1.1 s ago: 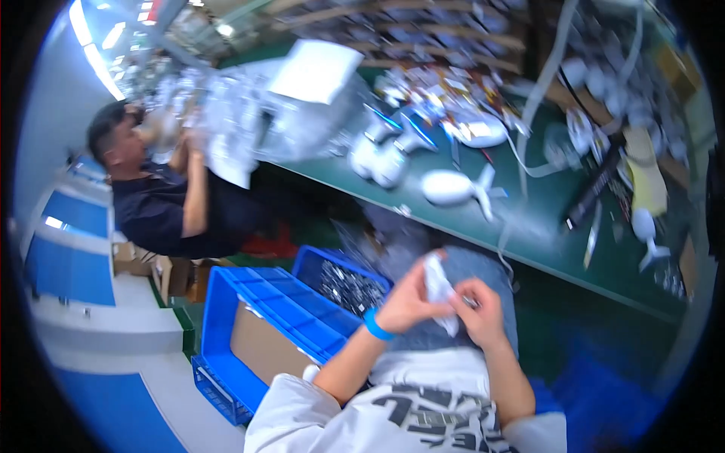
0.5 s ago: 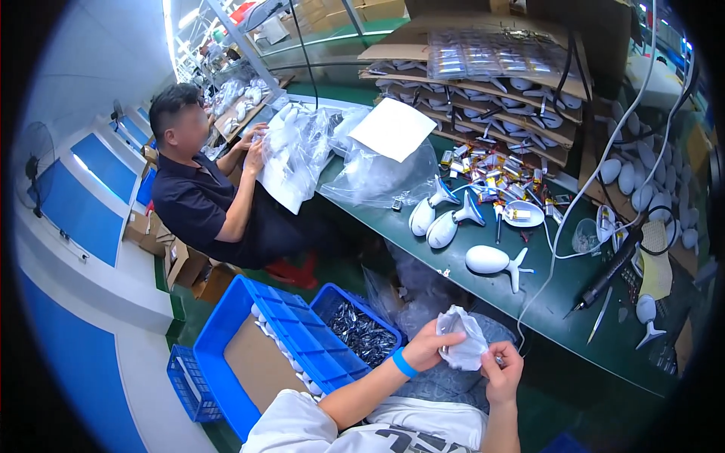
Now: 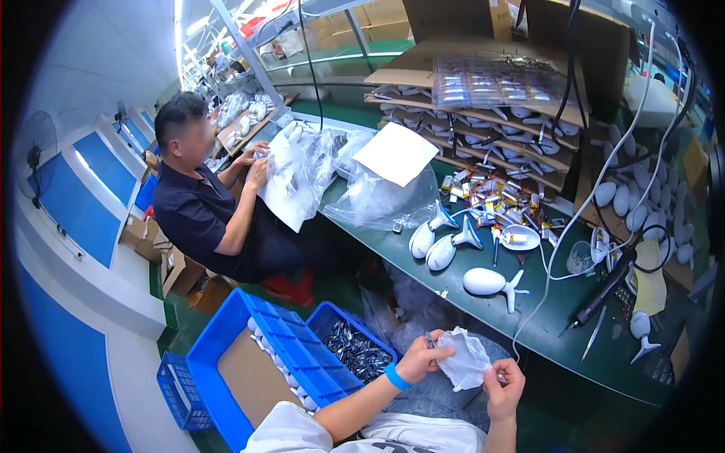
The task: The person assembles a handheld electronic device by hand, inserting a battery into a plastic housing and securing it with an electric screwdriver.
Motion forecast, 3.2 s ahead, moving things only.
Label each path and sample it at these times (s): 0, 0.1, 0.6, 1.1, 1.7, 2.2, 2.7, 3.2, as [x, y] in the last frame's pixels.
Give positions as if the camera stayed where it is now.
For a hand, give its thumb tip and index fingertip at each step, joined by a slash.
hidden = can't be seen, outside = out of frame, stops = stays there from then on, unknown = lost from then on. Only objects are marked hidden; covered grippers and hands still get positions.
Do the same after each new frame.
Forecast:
white tissue wrapper: [463, 358] [468, 357] [474, 364] [472, 367] [420, 327] hidden hidden hidden
shiny chrome part: [429, 341] [421, 339] [431, 354] [436, 361] [393, 329] [392, 305] [452, 372] [463, 358]
shiny chrome part: [502, 379] [511, 376] [495, 374] [485, 383] [467, 394] [480, 383] [476, 381] [483, 366]
left hand: [450, 349]/[450, 342] [446, 348]/[442, 345] [455, 370]/[459, 368] [463, 374]/[466, 366] [420, 327]/[419, 328] [404, 304]/[398, 309] [470, 386]/[478, 374] [484, 359]/[496, 348]
right hand: [487, 371]/[492, 373] [498, 366]/[502, 369] [487, 365]/[491, 361] [473, 375]/[482, 365] [453, 386]/[461, 368] [472, 384]/[486, 368] [473, 392]/[494, 376] [599, 280]/[632, 272]

